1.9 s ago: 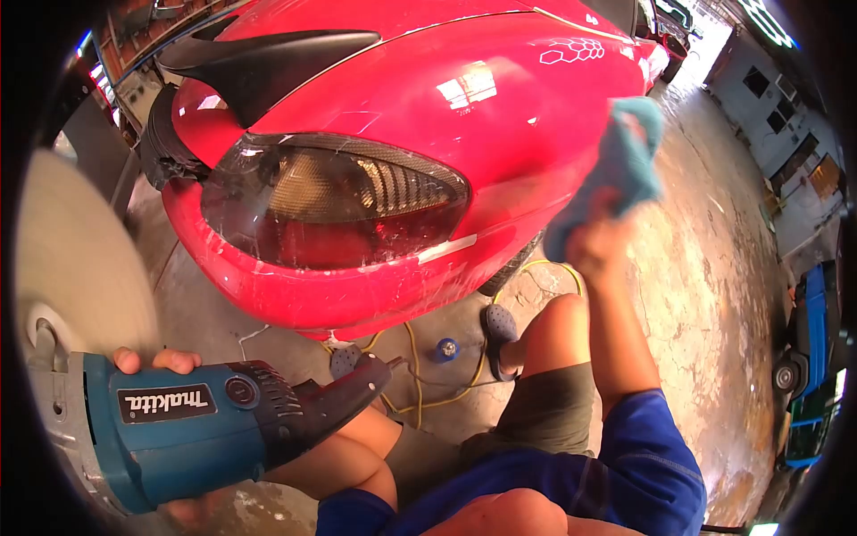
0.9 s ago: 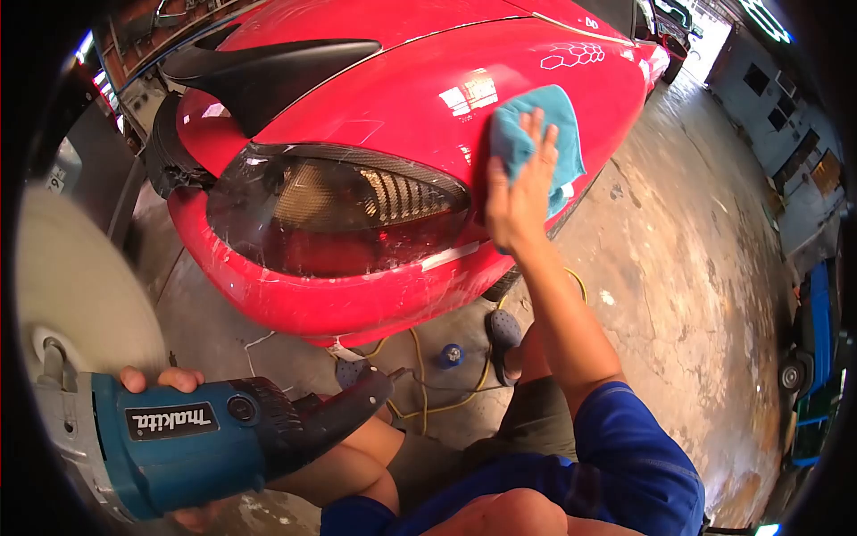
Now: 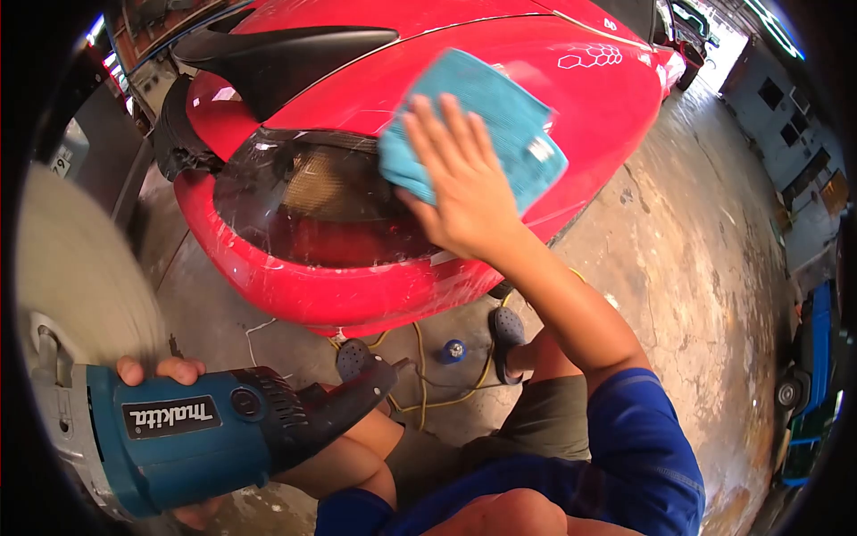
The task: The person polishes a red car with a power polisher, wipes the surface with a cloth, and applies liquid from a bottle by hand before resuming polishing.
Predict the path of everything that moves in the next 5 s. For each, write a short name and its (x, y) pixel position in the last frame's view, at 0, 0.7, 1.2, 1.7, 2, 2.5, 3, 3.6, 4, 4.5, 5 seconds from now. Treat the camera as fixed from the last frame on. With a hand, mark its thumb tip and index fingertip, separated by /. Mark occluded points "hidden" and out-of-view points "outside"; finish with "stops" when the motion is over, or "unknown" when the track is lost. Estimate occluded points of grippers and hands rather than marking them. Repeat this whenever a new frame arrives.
teal Makita power polisher with wool pad: (169, 431) (165, 437) (166, 432) (166, 442) (165, 438) (164, 432) (169, 433) (166, 432) (169, 433) (173, 453) (163, 448)
light blue microfiber cloth: (471, 134) (497, 145) (553, 179) (456, 116) (556, 170) (465, 107) (500, 123) (576, 150) (515, 107) (502, 139) (544, 176)
left hand: (194, 523)/(127, 364) (189, 533)/(129, 368) (192, 528)/(131, 363) (202, 523)/(126, 370) (197, 525)/(128, 368) (195, 520)/(119, 362) (195, 523)/(129, 363) (190, 522)/(122, 368) (201, 526)/(122, 368) outside/(125, 385) outside/(120, 379)
right hand: (407, 195)/(413, 115) (421, 192)/(441, 113) (499, 234)/(506, 173) (397, 184)/(387, 107) (511, 223)/(516, 164) (393, 150)/(401, 78) (426, 143)/(456, 84) (519, 148)/(556, 110) (465, 140)/(484, 80) (451, 183)/(467, 117) (487, 211)/(520, 158)

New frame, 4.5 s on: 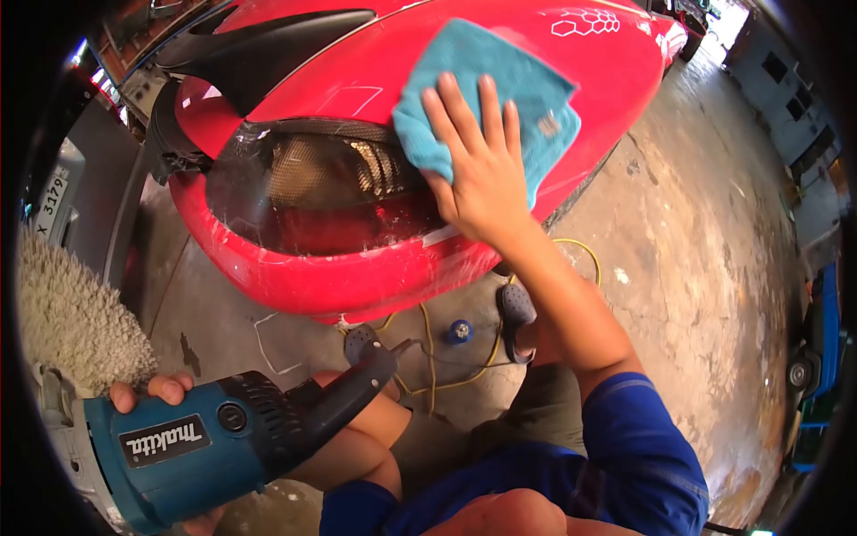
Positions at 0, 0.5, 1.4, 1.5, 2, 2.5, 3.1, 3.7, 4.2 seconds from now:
teal Makita power polisher with wool pad: (166, 453) (158, 448) (159, 435) (160, 439) (163, 446) (155, 417) (155, 443) (154, 455) (161, 476)
light blue microfiber cloth: (487, 110) (537, 146) (622, 287) (583, 330) (602, 335) stops
blue polish bottle: (459, 332) (459, 332) (459, 332) (459, 332) (456, 336) (453, 340) (491, 325) (490, 341) outside
left hand: outside/(120, 392) (207, 534)/(116, 387) (135, 442)/(123, 360) (137, 445)/(124, 362) (137, 448)/(119, 355) (131, 432)/(118, 332) (141, 463)/(117, 344) (148, 480)/(114, 352) outside/(121, 418)
right hand: (435, 160)/(445, 88) (478, 187)/(509, 129) (609, 344)/(617, 305) (578, 380)/(589, 334) (442, 343)/(449, 323) (454, 354)/(457, 329) (474, 372)/(479, 303) (505, 372)/(487, 308) (732, 18)/outside

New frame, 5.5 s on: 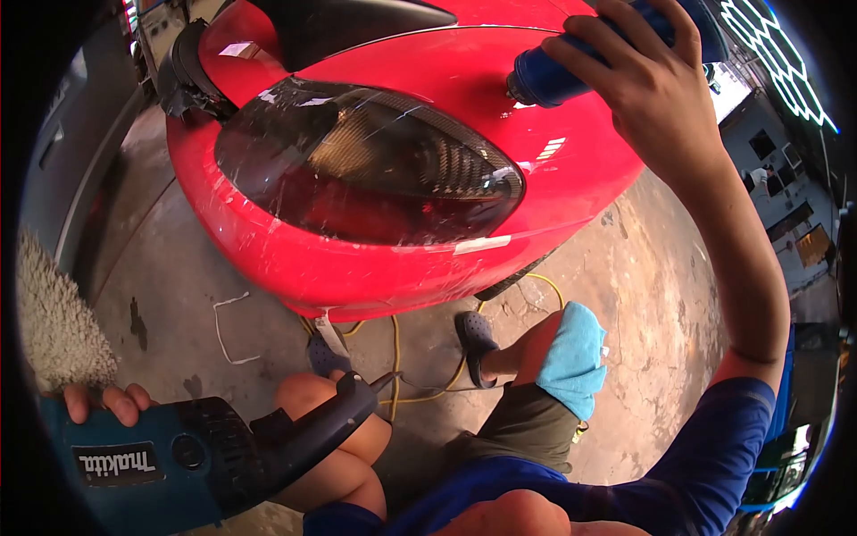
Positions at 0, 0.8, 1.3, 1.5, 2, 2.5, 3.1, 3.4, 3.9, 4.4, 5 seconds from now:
teal Makita power polisher with wool pad: (123, 472) (125, 471) (131, 491) (137, 517) (113, 505) (127, 470) (131, 470) (130, 468) (141, 470) (148, 469) (203, 475)
blue polish bottle: (603, 54) (617, 67) (531, 300) (443, 343) (435, 337) stops
right hand: (594, 67)/(565, 44) (618, 84)/(566, 50) (514, 325)/(523, 263) (436, 353)/(448, 325) (430, 349)/(449, 328) (497, 262)/(532, 222) (465, 161)/(505, 97) (478, 152)/(515, 94) (489, 161)/(528, 105) (473, 156)/(498, 97) (526, 158)/(569, 113)

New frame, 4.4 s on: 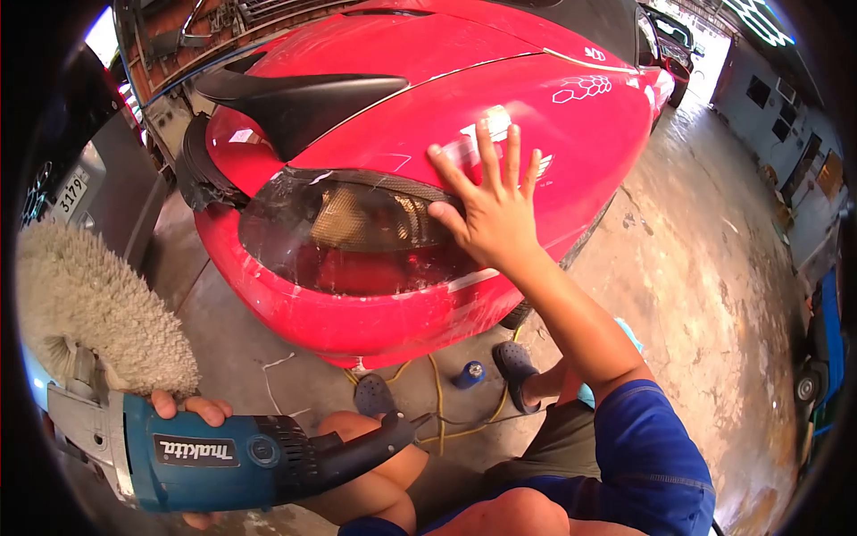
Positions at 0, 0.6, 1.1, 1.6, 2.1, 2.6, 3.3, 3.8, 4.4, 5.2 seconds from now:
teal Makita power polisher with wool pad: (191, 458) (225, 445) (388, 378) (453, 294) (489, 293) (460, 286) (479, 286) (529, 270) (481, 279) (427, 292)
left hand: (209, 532)/(153, 396) (216, 526)/(208, 372) (310, 403)/(380, 288) (440, 273)/(450, 245) (519, 268)/(490, 238) (477, 257)/(448, 231) (496, 258)/(472, 232) (575, 256)/(510, 205) (525, 262)/(459, 209) (456, 278)/(426, 244)
right hand: (431, 207)/(439, 150) (478, 195)/(510, 141) (514, 337)/(444, 307) (485, 437)/(466, 407) (487, 440)/(469, 407) (478, 428)/(477, 414) (494, 427)/(489, 412) (522, 419)/(513, 415) (487, 429)/(476, 416) (464, 440)/(449, 418)

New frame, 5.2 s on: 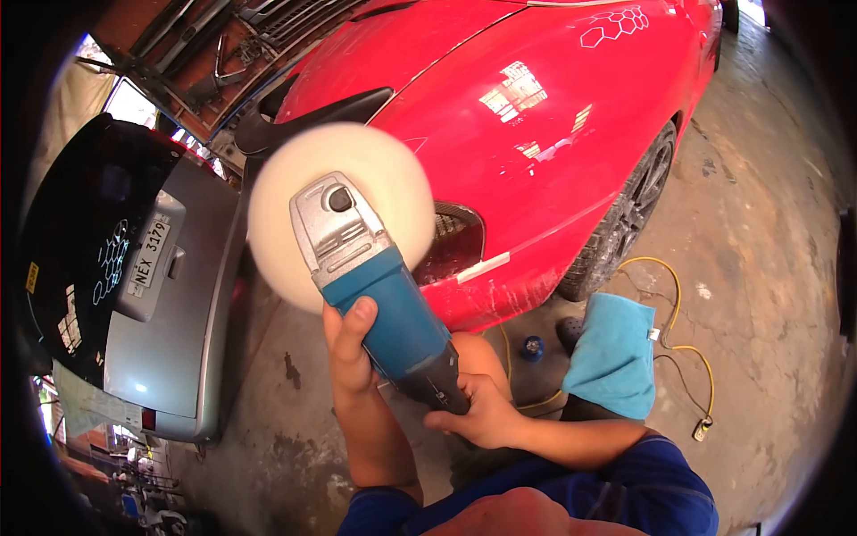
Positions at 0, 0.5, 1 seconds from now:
teal Makita power polisher with wool pad: (378, 303) (438, 332) (366, 306)
left hand: (364, 301)/(378, 263) (436, 329)/(413, 270) (356, 296)/(341, 250)
right hand: (422, 423)/(422, 402) (442, 450)/(441, 419) (403, 428)/(403, 401)

